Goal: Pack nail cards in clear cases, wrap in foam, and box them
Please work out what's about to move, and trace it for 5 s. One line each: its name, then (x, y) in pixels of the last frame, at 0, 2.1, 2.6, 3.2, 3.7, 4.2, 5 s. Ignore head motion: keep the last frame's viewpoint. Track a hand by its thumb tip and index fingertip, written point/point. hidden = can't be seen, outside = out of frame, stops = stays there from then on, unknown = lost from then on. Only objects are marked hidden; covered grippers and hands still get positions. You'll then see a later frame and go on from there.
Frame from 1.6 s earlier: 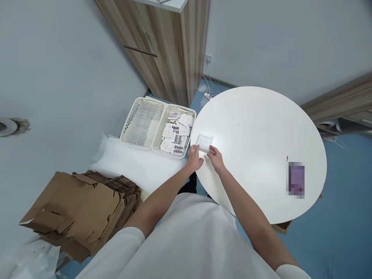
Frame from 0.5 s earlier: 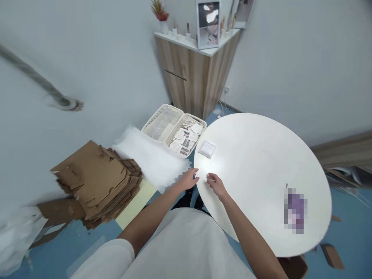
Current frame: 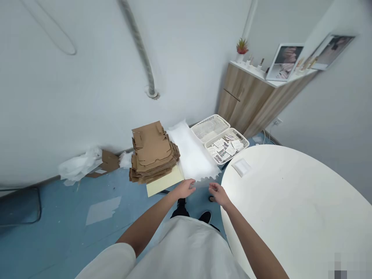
brown cardboard mailer box: (151, 146) (161, 153) (195, 178) (263, 224) (274, 230) (282, 232) (281, 231)

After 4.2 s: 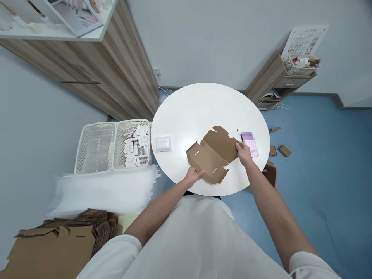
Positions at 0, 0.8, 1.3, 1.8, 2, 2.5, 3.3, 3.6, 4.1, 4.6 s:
brown cardboard mailer box: (213, 154) (213, 153) (213, 153) (212, 155) (210, 154) (208, 156) (207, 158) stops
left hand: (205, 171)/(203, 169) (208, 177)/(202, 172) (205, 173)/(206, 149) (205, 173)/(206, 151) (207, 173)/(205, 151) (191, 174)/(186, 157) (196, 168)/(190, 157) (194, 167)/(192, 164) stops
right hand: (236, 143)/(234, 144) (231, 136)/(229, 136) (226, 137)/(225, 134) (222, 148)/(225, 137) (217, 170)/(217, 150) (217, 173)/(214, 153) (215, 174)/(211, 156) (213, 176)/(209, 156) (212, 180)/(207, 157) (211, 181)/(206, 158)

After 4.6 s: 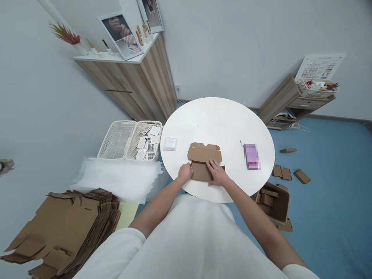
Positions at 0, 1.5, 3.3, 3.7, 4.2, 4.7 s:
foam-wrapped clear nail case: (170, 143) (170, 143) (170, 143) (170, 143) (169, 143) (178, 148)
brown cardboard mailer box: (205, 163) (205, 164) (214, 157) stops
left hand: (191, 170)/(190, 168) (198, 185)/(198, 161) unknown
right hand: (209, 186)/(206, 162) (215, 175)/(218, 170) (223, 173)/(229, 166) (208, 168)/(212, 159) (175, 148)/(179, 144) (183, 151)/(186, 149)

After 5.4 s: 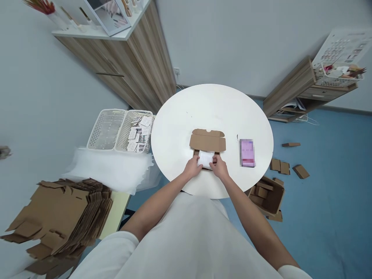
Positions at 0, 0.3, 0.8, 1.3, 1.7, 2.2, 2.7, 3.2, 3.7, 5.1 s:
brown cardboard mailer box: (208, 150) (208, 150) (207, 150) (207, 147) (205, 156) (205, 161) (205, 163) (204, 159) (204, 158) (204, 162)
left hand: (202, 166)/(200, 159) (203, 167)/(203, 162) (186, 139)/(186, 142) (184, 138)/(196, 141) (182, 144)/(193, 147) (194, 164)/(191, 154) (192, 171)/(193, 162) (193, 162)/(193, 154) (192, 156)/(192, 150) (192, 164)/(191, 156)
right hand: (211, 164)/(213, 159) (211, 164)/(211, 159) (226, 144)/(225, 143) (230, 141)/(220, 140) (232, 148)/(220, 148) (219, 165)/(220, 158) (218, 176)/(218, 166) (220, 162)/(218, 156) (218, 152)/(219, 161) (217, 166)/(216, 157)

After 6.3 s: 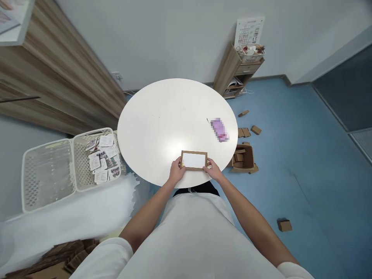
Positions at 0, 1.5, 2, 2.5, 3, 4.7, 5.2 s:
brown cardboard mailer box: (194, 160) hidden (233, 160) stops

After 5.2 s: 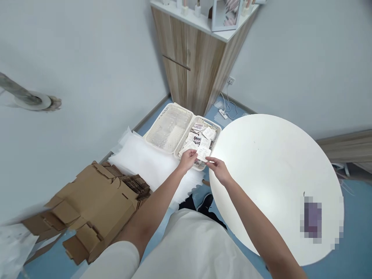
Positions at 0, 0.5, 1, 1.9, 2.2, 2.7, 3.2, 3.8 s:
white card with press-on nails: (203, 154) (243, 202) (267, 221) (274, 221) (273, 219) (262, 210) (230, 181) (222, 179)
left hand: (198, 154)/(198, 153) (240, 195)/(240, 192) (261, 219)/(257, 214) (265, 222)/(261, 213) (265, 220)/(261, 212) (257, 219)/(257, 200) (225, 187)/(226, 176) (218, 186)/(219, 173)
right hand: (207, 163)/(206, 159) (256, 203)/(252, 194) (280, 232)/(276, 226) (285, 230)/(279, 222) (283, 229)/(281, 213) (267, 223)/(268, 203) (234, 191)/(236, 176) (226, 187)/(227, 174)

